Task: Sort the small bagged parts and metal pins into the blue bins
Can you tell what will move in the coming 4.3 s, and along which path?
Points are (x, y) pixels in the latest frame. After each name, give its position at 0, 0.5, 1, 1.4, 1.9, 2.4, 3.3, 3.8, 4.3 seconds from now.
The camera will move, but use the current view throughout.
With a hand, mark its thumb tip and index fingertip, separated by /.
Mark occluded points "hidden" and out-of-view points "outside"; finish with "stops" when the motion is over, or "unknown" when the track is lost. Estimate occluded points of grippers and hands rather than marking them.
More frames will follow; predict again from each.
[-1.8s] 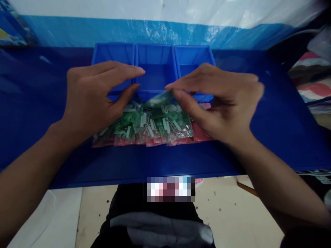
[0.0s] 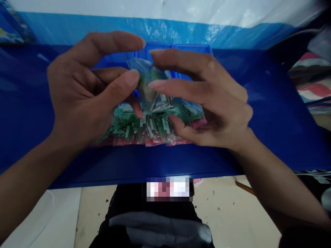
small green bag of white and metal parts: (154, 88) (203, 66) (186, 80) (186, 80) (186, 80) (186, 80) hidden hidden hidden
small green bag of white and metal parts: (172, 128) (172, 128) (172, 128) (172, 128) (172, 128) (159, 114) (160, 95) (166, 95) (156, 76)
left hand: (150, 83)/(144, 45) (123, 59)/(127, 31) (126, 62)/(128, 40) (120, 56)/(126, 44) (138, 101)/(148, 84) (140, 101)/(149, 79) (145, 89)/(143, 55) (145, 111)/(157, 85) (147, 95)/(137, 59)
right hand: (176, 107)/(148, 95) (202, 62)/(204, 56) (188, 85)/(183, 92) (190, 81)/(181, 76) (165, 147)/(152, 118) (170, 120)/(159, 116) (167, 106)/(167, 102) (183, 85)/(182, 73) unknown

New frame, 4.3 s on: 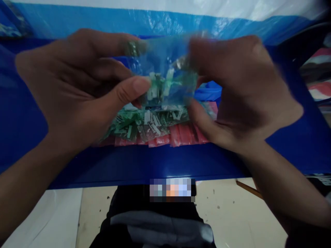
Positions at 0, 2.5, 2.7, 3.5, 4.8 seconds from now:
small green bag of white and metal parts: (163, 72) (194, 67) stops
small green bag of white and metal parts: hidden (170, 110) (170, 110) (170, 110) (160, 96)

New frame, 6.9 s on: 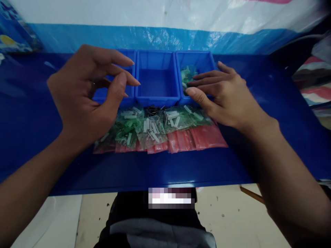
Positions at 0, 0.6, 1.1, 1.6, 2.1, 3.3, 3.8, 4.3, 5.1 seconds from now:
small green bag of white and metal parts: (152, 131) (150, 128) (171, 96) (156, 93) (169, 100) (189, 78) stops
small green bag of white and metal parts: (177, 120) (177, 120) (177, 120) (177, 120) (177, 120) (177, 120) (177, 120) (177, 120) (182, 124)
left hand: (124, 75)/(131, 62) (140, 104)/(148, 98) (142, 102)/(168, 83) (151, 99)/(153, 60) (147, 106)/(165, 81) (131, 79)/(133, 85) (131, 86)/(136, 87) (142, 97)/(145, 84) (142, 103)/(147, 97)
right hand: (185, 95)/(188, 101) (163, 138)/(155, 128) (187, 89)/(192, 86) (178, 114)/(154, 98) (182, 95)/(186, 71) (204, 64)/(207, 52) (187, 88)/(182, 81) (189, 88)/(183, 82) (173, 139)/(167, 121)

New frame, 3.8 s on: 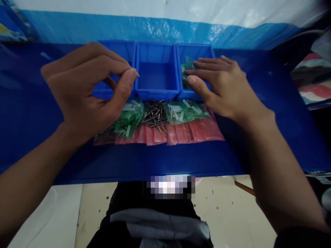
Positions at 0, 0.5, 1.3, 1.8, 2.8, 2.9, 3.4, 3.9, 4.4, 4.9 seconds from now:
small green bag of white and metal parts: (178, 112) (178, 112) (180, 117) (182, 112) (175, 100) (167, 94) (168, 94) (159, 88) (196, 67) (192, 75)
left hand: (131, 78)/(136, 78) (142, 89)/(145, 77) (142, 96)/(146, 90) (140, 95)/(148, 92) (147, 101)/(162, 87) (142, 111)/(159, 92) (152, 112)/(174, 82) (145, 94)/(156, 76) (140, 77)/(150, 55) (130, 68)/(138, 51)
right hand: (187, 82)/(182, 75) (189, 81)/(182, 75) (172, 131)/(166, 114) (181, 93)/(171, 94) (188, 81)/(185, 79) (186, 90)/(183, 83) (178, 90)/(182, 78) (179, 99)/(178, 73) (210, 66)/(211, 60) (206, 57)/(204, 61)

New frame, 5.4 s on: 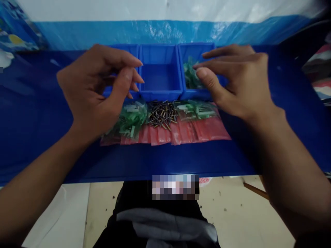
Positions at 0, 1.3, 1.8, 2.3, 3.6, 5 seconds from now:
small green bag of white and metal parts: (195, 110) (199, 112) (199, 112) (195, 95) hidden (193, 72)
left hand: (132, 70)/(142, 62) (147, 105)/(148, 93) (148, 101)/(146, 94) (140, 91)/(156, 68) unknown
right hand: (197, 74)/(193, 79) (199, 115)/(181, 98) (193, 114)/(191, 107) (212, 83)/(196, 78) (193, 99)/(179, 74) (200, 77)/(198, 67)

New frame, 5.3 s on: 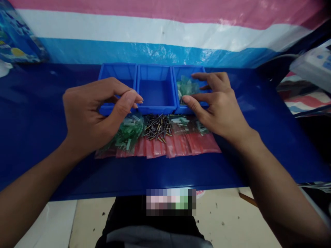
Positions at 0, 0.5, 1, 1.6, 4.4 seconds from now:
small green bag of white and metal parts: (184, 125) (184, 125) (178, 129) (181, 111) (187, 91)
left hand: (135, 93)/(143, 103) (137, 95)/(144, 103) (137, 97)/(143, 105) (138, 103)/(146, 99) unknown
right hand: (184, 102)/(182, 101) (176, 113)/(172, 98) (169, 135)/(161, 134) (191, 122)/(174, 119) (178, 109)/(184, 100)

